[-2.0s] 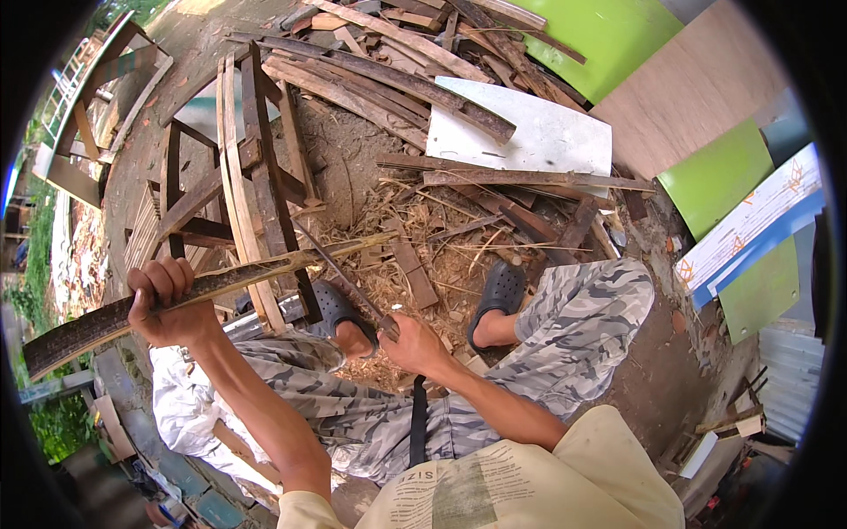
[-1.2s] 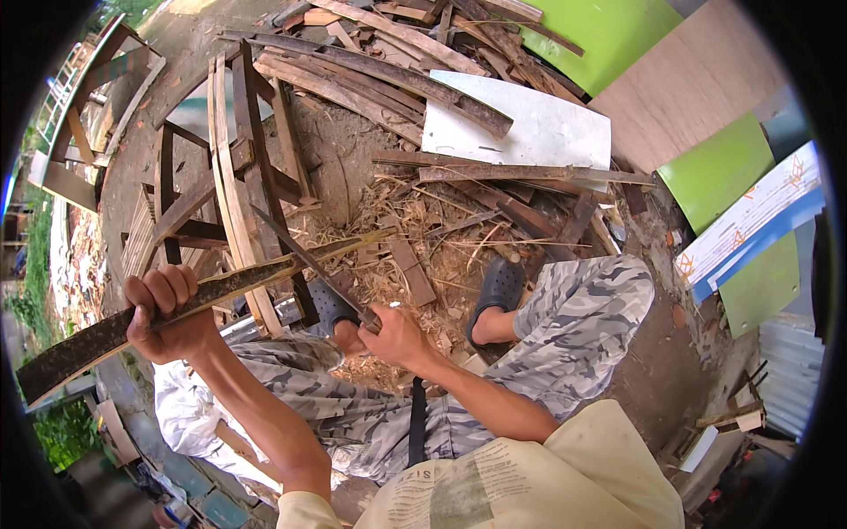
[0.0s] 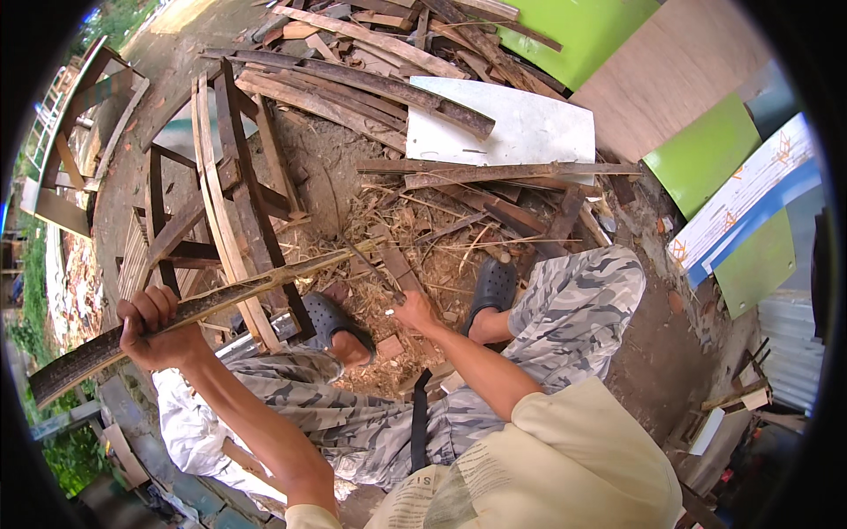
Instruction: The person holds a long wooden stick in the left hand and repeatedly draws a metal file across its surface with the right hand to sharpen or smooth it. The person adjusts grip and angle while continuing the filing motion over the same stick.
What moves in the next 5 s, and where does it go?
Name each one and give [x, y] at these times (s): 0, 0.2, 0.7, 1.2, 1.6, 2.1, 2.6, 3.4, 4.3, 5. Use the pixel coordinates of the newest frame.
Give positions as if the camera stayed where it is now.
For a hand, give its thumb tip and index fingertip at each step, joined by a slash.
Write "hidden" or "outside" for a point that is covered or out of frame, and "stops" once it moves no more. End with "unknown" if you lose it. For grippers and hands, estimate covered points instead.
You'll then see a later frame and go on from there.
long wooden stick: [238, 292] [237, 293] [235, 294] [225, 298] [194, 311] [228, 251] [394, 213] [441, 154] [386, 154] [382, 166]
long metal blade (file) with handle: [377, 272] [371, 273] [381, 266] [399, 264] [421, 262] [452, 104] [581, 101] [499, 74] [418, 96] [425, 100]
right hand: [396, 305]/[401, 303] [399, 305]/[403, 301] [406, 297]/[413, 292] [416, 299]/[422, 299] [435, 286]/[444, 288] [441, 186]/[451, 196] [512, 121]/[513, 120] [438, 167]/[457, 167] [392, 205]/[410, 192] [382, 197]/[404, 189]

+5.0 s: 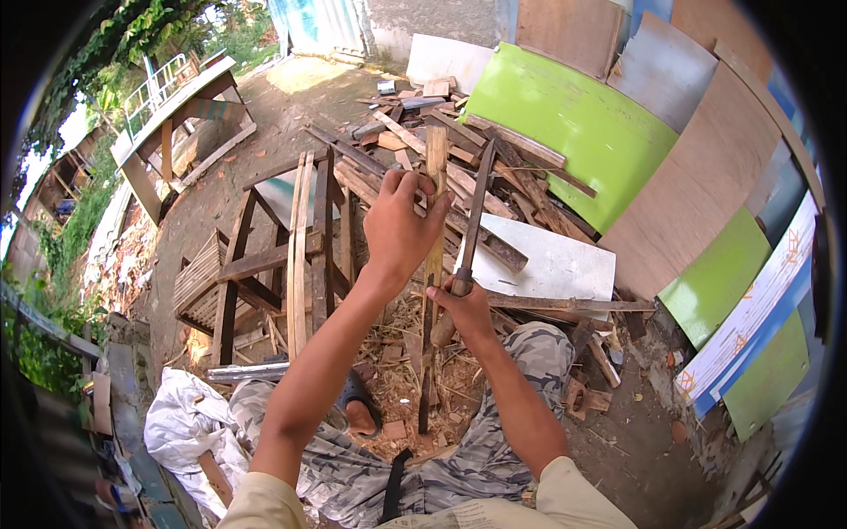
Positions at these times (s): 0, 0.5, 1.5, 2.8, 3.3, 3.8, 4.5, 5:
long wooden stick: [433, 268] [430, 271] [328, 267] [272, 297] [262, 329] [260, 335] [270, 334] [267, 338]
long metal blade (file) with handle: [472, 231] [473, 226] [470, 220] [406, 353] [353, 363] [316, 359] stops
left hand: [446, 199]/[426, 197] [430, 192]/[422, 191] [268, 172]/[309, 171] [201, 257]/[236, 266] [188, 287]/[220, 318] [191, 291]/[218, 322] [201, 291]/[226, 324] [197, 300]/[219, 331]
right hand: [428, 291]/[445, 291] [427, 287]/[444, 291] [442, 278]/[449, 280] [399, 380]/[416, 371] [372, 413]/[383, 406] [354, 419]/[366, 417] [361, 416]/[372, 413] [355, 421]/[361, 416]

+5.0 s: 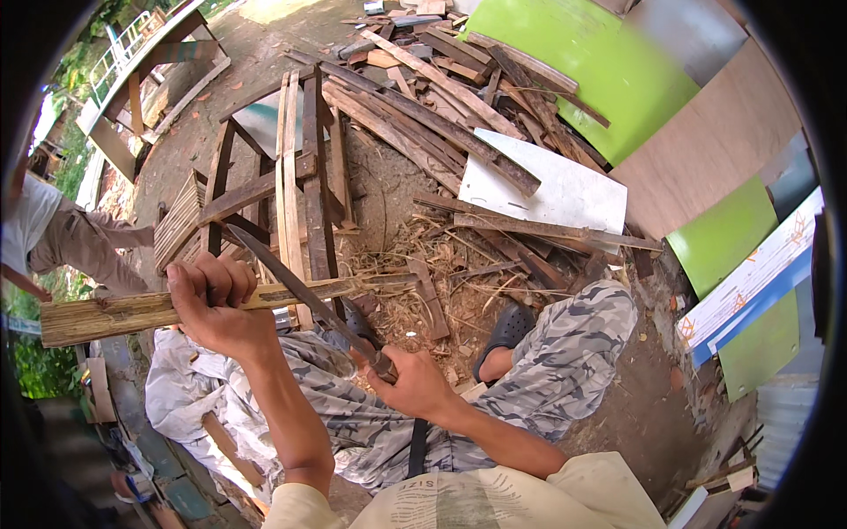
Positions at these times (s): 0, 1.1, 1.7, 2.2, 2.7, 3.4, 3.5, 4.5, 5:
long wooden stick: [265, 296] [253, 297] [248, 299] [258, 293] [266, 285] [259, 294] [256, 294] [263, 288] [279, 287]
long metal blade (file) with handle: [315, 304] [302, 296] [339, 300] [322, 292] [317, 291] [367, 297] [365, 296] [316, 300] [377, 300]
left hand: [165, 263]/[201, 299] [161, 266]/[191, 296] [166, 261]/[198, 293] [180, 258]/[212, 294] [183, 247]/[211, 286] [176, 253]/[209, 290] [173, 252]/[206, 288] [173, 253]/[206, 289] [169, 262]/[197, 297]
right hand: [375, 375]/[379, 367] [346, 366]/[360, 362] [372, 365]/[381, 360] [365, 368]/[375, 364] [376, 358]/[382, 353] [379, 365]/[385, 354] [385, 362]/[391, 352] [375, 367]/[386, 366] [387, 355]/[398, 359]

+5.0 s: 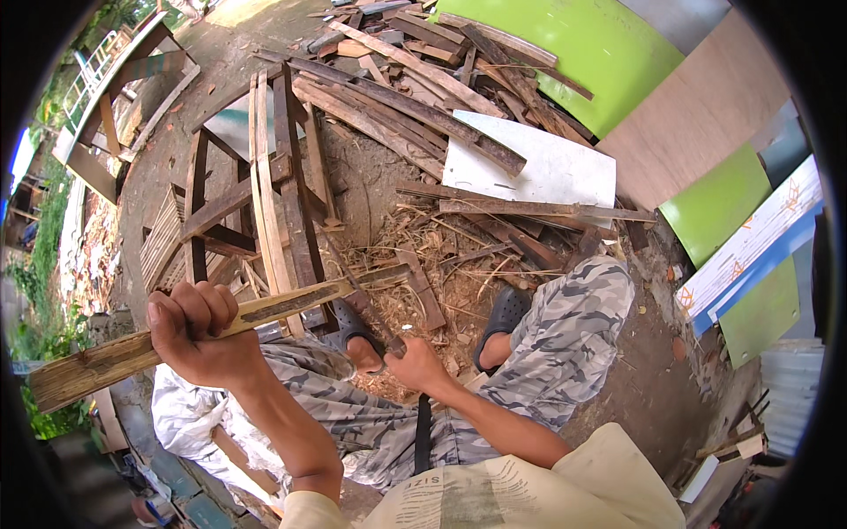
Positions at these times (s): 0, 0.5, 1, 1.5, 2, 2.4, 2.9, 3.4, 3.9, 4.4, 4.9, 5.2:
long wooden stick: [258, 311] [256, 318] [252, 306] [244, 286] [246, 271] [241, 268] [245, 272] [240, 270] [237, 277] [232, 283] [230, 287] [238, 286]
long metal blade (file) with handle: [365, 302] [374, 297] [370, 293] [357, 291] [349, 289] [376, 281] [378, 282] [380, 290] [383, 292] [386, 283] [335, 289] [386, 294]
left hand: [146, 304]/[180, 333] [144, 310]/[176, 338] [136, 297]/[167, 327] [133, 262]/[160, 290] [131, 242]/[155, 271] [128, 240]/[152, 268] [124, 252]/[148, 279] [125, 245]/[148, 272] [125, 256]/[146, 281] [128, 266]/[152, 290] [136, 265]/[160, 292] [137, 266]/[162, 292]
right hand: [382, 356]/[394, 358] [394, 353]/[402, 355] [393, 349]/[399, 347] [388, 344]/[396, 340] [385, 336]/[392, 333] [400, 327]/[408, 330] [402, 329]/[411, 328] [405, 325]/[414, 327] [406, 327]/[410, 327] [406, 326]/[414, 327] [371, 349]/[381, 349] [398, 348]/[406, 348]

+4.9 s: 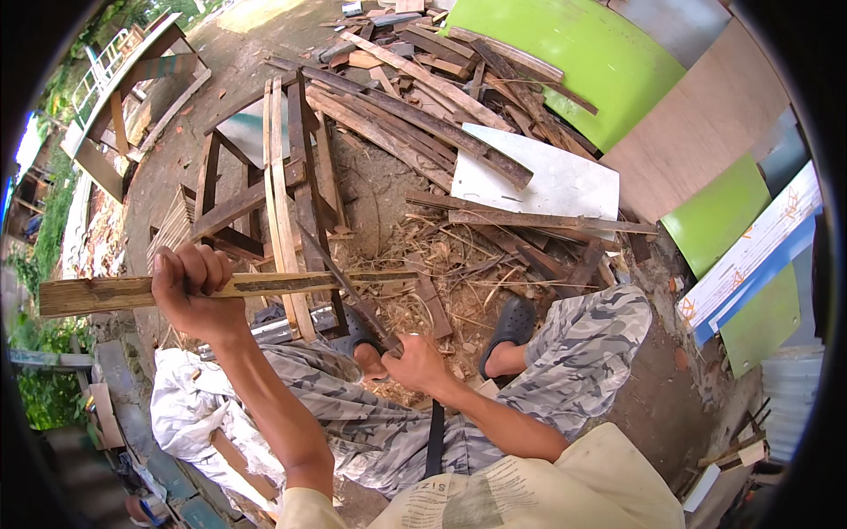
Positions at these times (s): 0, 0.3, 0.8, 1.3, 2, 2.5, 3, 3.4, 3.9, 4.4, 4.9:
long wooden stick: [257, 284] [266, 283] [270, 274] [258, 281] [260, 283] [269, 281] [286, 290] [273, 290] [284, 290] stops
long metal blade (file) with handle: [353, 294] [401, 301] [340, 288] [319, 301] [343, 289] [349, 294] [359, 302] [364, 296] [338, 304] [343, 296] [393, 290]
left hand: [158, 255]/[181, 284] [160, 255]/[184, 284] [154, 242]/[178, 275] [153, 251]/[178, 282] [162, 260]/[188, 292] [173, 251]/[203, 284] [164, 312]/[198, 327] [126, 336]/[187, 280] [132, 338]/[199, 296] [134, 337]/[203, 297] [130, 339]/[193, 302]
right hand: [387, 354]/[397, 354] [411, 355]/[418, 355] [368, 350]/[373, 350] [370, 362]/[376, 360] [379, 359]/[387, 357] [390, 359]/[401, 359] [404, 363]/[414, 361] [397, 359]/[405, 353] [387, 372]/[393, 362] [394, 355]/[403, 355] [429, 338]/[433, 338]

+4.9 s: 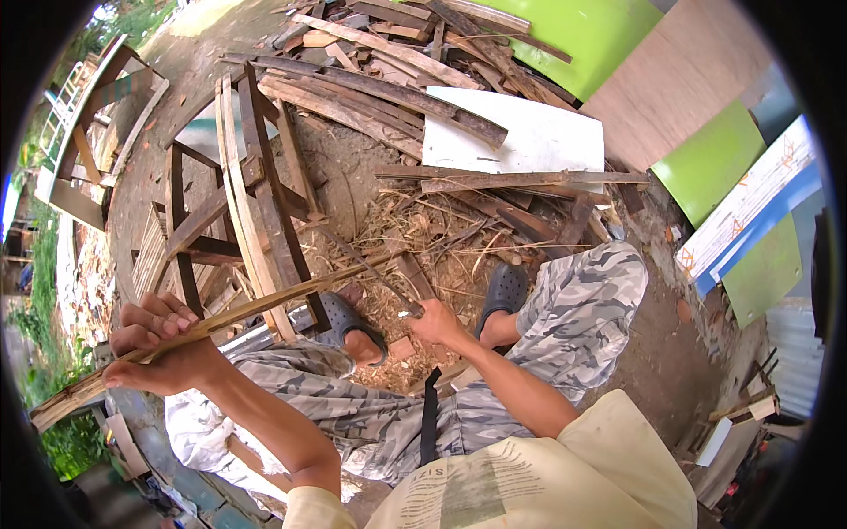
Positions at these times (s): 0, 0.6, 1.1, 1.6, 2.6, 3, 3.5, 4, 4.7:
long wooden stick: [241, 312] [237, 305] [234, 312] [230, 319] [231, 323] [233, 305] [231, 305] [218, 310] [233, 300]
long metal blade (file) with handle: [373, 272] [392, 274] [416, 281] [349, 287] [333, 301] [330, 302] [333, 291] [353, 272] [307, 290]
left hand: [106, 391]/[153, 340] [95, 374]/[139, 330] [104, 388]/[149, 343] [108, 400]/[154, 350] [111, 408]/[149, 349] [99, 378]/[131, 340] [103, 381]/[135, 338] [111, 382]/[145, 343] [99, 362]/[134, 322]
right hand: [416, 318]/[421, 316] [418, 317]/[424, 314] [435, 320]/[441, 319] [388, 347]/[395, 340] [395, 354]/[406, 349] [388, 357]/[397, 352] [387, 343]/[397, 340] [390, 328]/[398, 325] [367, 340]/[375, 332]

